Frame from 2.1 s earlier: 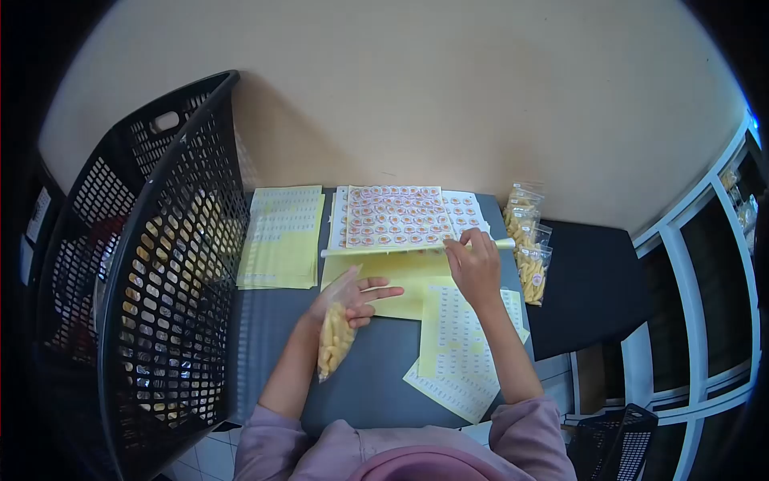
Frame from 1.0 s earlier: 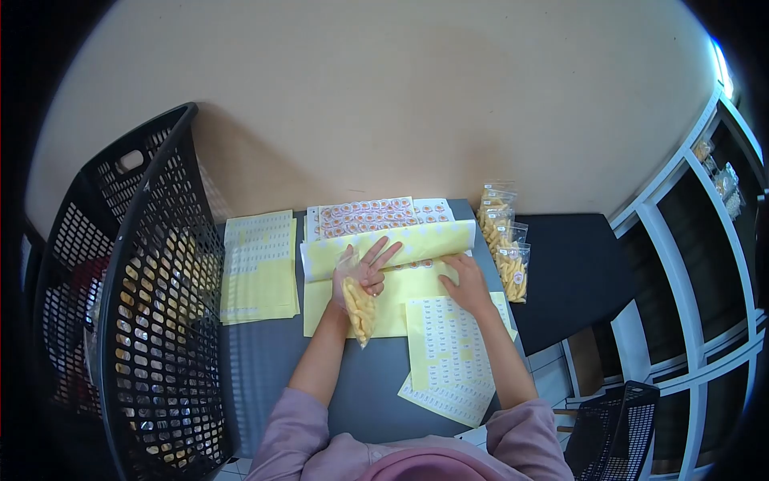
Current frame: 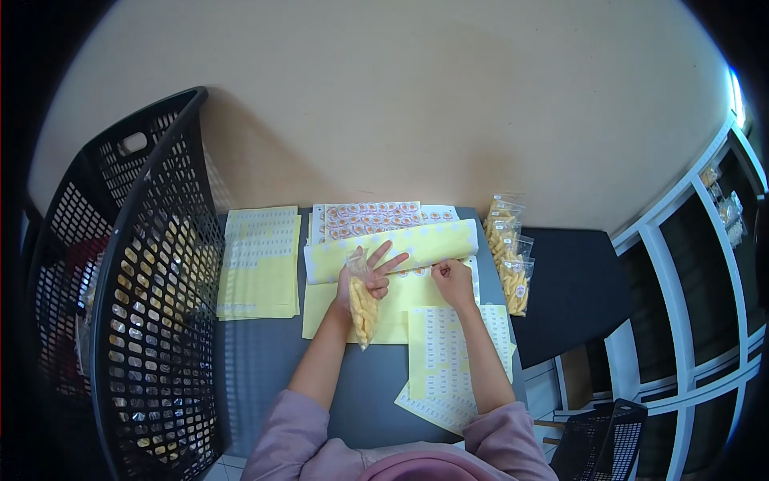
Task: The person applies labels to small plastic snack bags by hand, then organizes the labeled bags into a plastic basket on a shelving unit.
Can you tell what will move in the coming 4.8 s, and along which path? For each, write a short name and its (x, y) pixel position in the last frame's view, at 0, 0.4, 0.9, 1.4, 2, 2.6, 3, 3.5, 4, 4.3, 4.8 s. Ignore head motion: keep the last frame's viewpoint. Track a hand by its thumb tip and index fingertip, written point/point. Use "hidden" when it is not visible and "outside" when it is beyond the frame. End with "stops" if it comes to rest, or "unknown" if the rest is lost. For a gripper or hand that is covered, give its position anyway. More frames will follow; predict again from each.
clear bag of yellow snacks: (362, 303) (362, 303) (361, 302) (384, 303) (407, 318) (410, 337) (400, 366) (407, 361) (399, 311) (402, 306) (418, 322)
large yellow-backed sheet of round stickers: (393, 249) (392, 246) (392, 248) (399, 254) (392, 281) stops
round logo sticker: hidden (451, 268) (453, 266) (457, 299) (445, 371) (447, 391) (439, 401) (432, 393) (419, 342) (422, 339) (432, 349)
left hand: (358, 246)/(391, 243) (359, 246)/(391, 243) (358, 245)/(392, 244) (369, 244)/(395, 249) (408, 349)/(398, 305) (419, 386)/(401, 323) (424, 404)/(392, 351) (424, 396)/(397, 353) (415, 361)/(382, 309) (415, 358)/(387, 302) (424, 369)/(402, 310)
right hand: (434, 270)/(437, 272) (440, 266)/(441, 268) (454, 259)/(448, 264) (464, 296)/(459, 295) (447, 367)/(436, 348) (437, 404)/(439, 410) (415, 410)/(423, 414) (411, 393)/(420, 398) (380, 404)/(405, 364) (397, 403)/(414, 333) (459, 372)/(496, 302)

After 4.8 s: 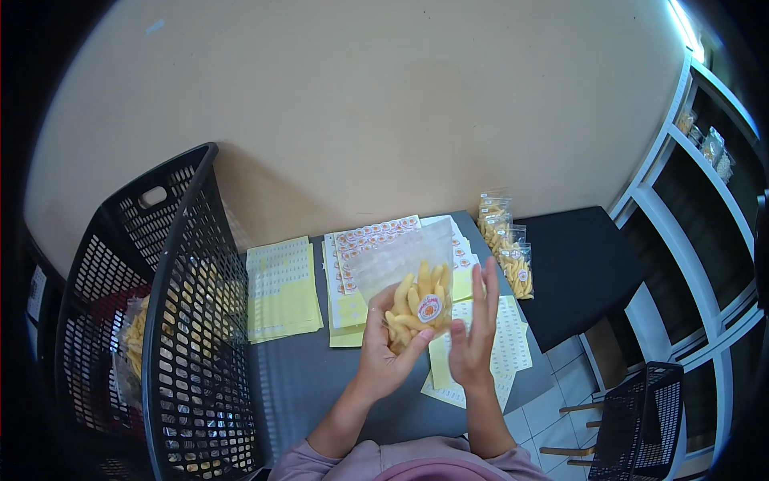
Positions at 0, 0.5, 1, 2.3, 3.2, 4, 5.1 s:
clear bag of yellow snacks: (413, 289) (446, 313) (366, 353) (355, 374) (355, 374) (356, 373) (412, 356)
yellow sheet of small white labels: (490, 340) (490, 340) (479, 342) (479, 348) (478, 348) (471, 347) (471, 347)
round logo sticker: (429, 309) (448, 336) (370, 360) (354, 372) (354, 372) (358, 380) hidden
small white label: hidden hidden hidden hidden (445, 333) (449, 332) (395, 375)
left hand: (428, 331)/(402, 286) (439, 337)/(432, 307) (363, 361)/(358, 344) (439, 350)/(440, 330) (438, 340)/(442, 335) (358, 379)/(332, 356) (421, 389)/(401, 361)
right hand: (454, 322)/(477, 266) (457, 330)/(500, 284) (505, 358)/(536, 335) (459, 344)/(464, 327) (451, 332)/(451, 328) (452, 333)/(451, 332) (398, 380)/(402, 379)

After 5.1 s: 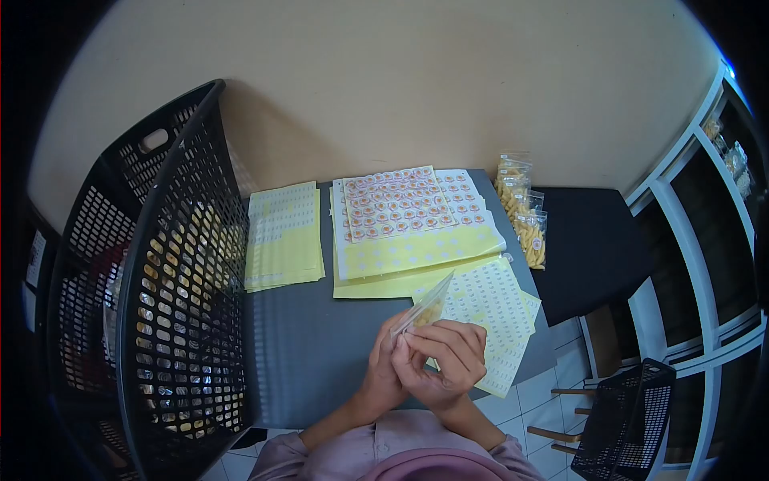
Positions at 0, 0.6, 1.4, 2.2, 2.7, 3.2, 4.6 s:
clear bag of yellow snacks: (421, 315) (427, 320) (565, 257) (531, 244) (537, 241) stops
round logo sticker: hidden hidden (571, 264) (540, 246) hidden hidden hidden
small white label: (401, 335) (508, 272) (560, 235) (523, 223) hidden hidden hidden
left hand: (427, 353)/(408, 319) (433, 352)/(415, 314) (439, 334)/(395, 296) (378, 341)/(341, 325) (326, 458)/(283, 470) unknown
right hand: (403, 341)/(409, 340) (401, 352)/(417, 325) (566, 274)/(568, 263) (540, 256)/(547, 243) (538, 242)/(538, 227) outside/(114, 433) (148, 468)/(122, 421)

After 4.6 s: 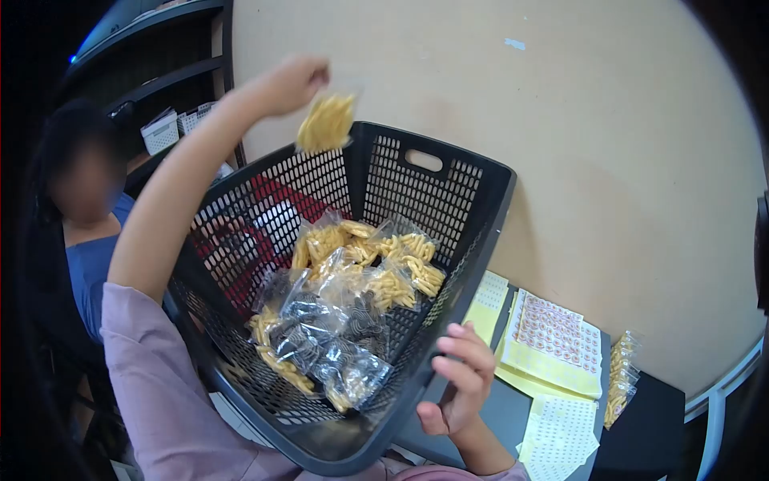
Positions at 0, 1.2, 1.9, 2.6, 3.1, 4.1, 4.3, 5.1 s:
clear bag of yellow snacks: (328, 119) (593, 390) (586, 393) (585, 397) (587, 397) (588, 383) (593, 390) (493, 405)
left hand: (321, 82)/(323, 79) (611, 374)/(606, 363) (607, 373)/(606, 360) (605, 379)/(605, 364) (605, 377)/(605, 355) (593, 367)/(598, 326) (597, 372)/(601, 333) (531, 375)/(523, 381)
right hand: (422, 408)/(424, 361) (622, 380)/(625, 374) (607, 375)/(609, 371) (607, 380)/(612, 376) (606, 378)/(611, 375) (616, 368)/(611, 364) (620, 374)/(617, 369) (566, 403)/(570, 394)

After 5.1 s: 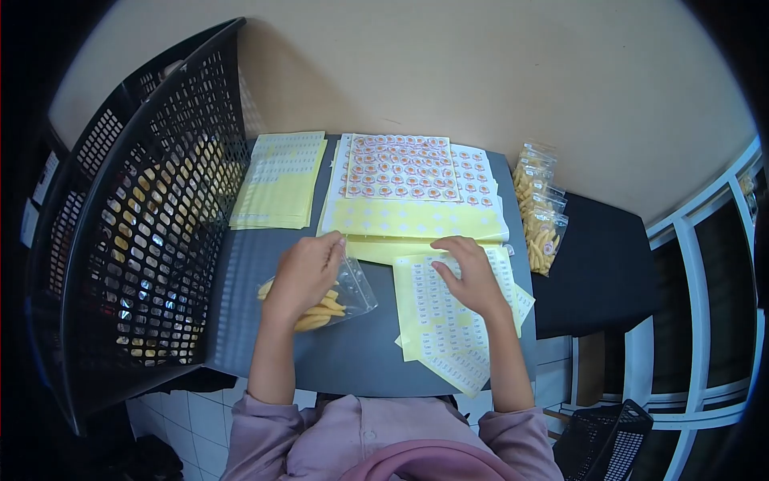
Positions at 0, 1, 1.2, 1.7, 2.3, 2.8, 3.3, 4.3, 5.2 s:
clear bag of yellow snacks: (322, 298) (317, 281) (317, 281) (317, 281) (317, 281) (317, 281) (320, 285) (417, 285) (418, 313)
yellow sheet of small white labels: (454, 303) (459, 308) (464, 313) (465, 316) (465, 287) (468, 275) (473, 327) stops
small white label: hidden hidden hidden hidden (441, 264) (456, 269) (442, 261) (405, 279) (408, 314)
left hand: (338, 242)/(335, 254) (419, 275)/(427, 264) (427, 280)/(437, 271) (432, 281)/(441, 269) (436, 258)/(426, 227) (432, 256)/(428, 237) (307, 293)/(295, 253) (413, 298)/(409, 258) (413, 336)/(411, 293)
right hand: (437, 265)/(438, 249) (442, 270)/(440, 246) (446, 271)/(444, 243) (450, 269)/(448, 241) (446, 267)/(459, 249) (450, 279)/(455, 273) (446, 263)/(445, 261) (412, 276)/(417, 278) (397, 315)/(436, 296)

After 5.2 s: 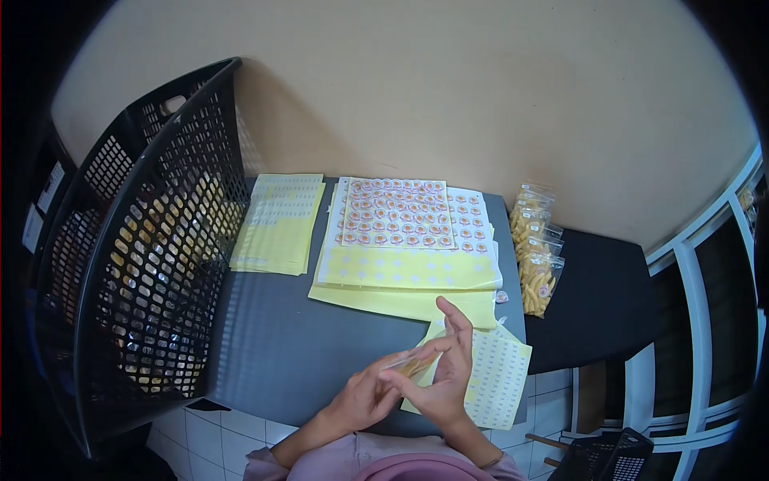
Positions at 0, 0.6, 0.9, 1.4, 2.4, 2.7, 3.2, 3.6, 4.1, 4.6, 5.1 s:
clear bag of yellow snacks: (408, 363) (341, 346) (345, 352) (345, 352) (345, 352) (345, 352) (345, 352) (345, 352) (345, 352) (345, 352) (342, 346)
large yellow-backed sheet of round stickers: (408, 259) (408, 258) (403, 239) (408, 216) (405, 215) (405, 217) (405, 216) (405, 217) (405, 219) (405, 222) (405, 256)
round logo sticker: hidden hidden hidden (435, 245) (434, 244) (435, 244) (436, 242) (435, 240) (437, 236) (453, 232) (422, 343)
small white label: (399, 363) (333, 306) (340, 309) (350, 315) hidden hidden hidden hidden hidden hidden (338, 310)
left hand: (402, 388)/(399, 351) (336, 314)/(319, 274) (432, 272)/(442, 256) (425, 258)/(438, 220) (434, 267)/(432, 223) stops
right hand: (385, 373)/(421, 358) (471, 281)/(465, 272) (475, 230)/(474, 223) (442, 262)/(448, 250) (441, 248)/(439, 247) (440, 246)/(441, 245) (440, 239)/(441, 242) (440, 236)/(440, 239) (443, 233)/(441, 235) (465, 231)/(458, 232) (435, 340)/(435, 337)

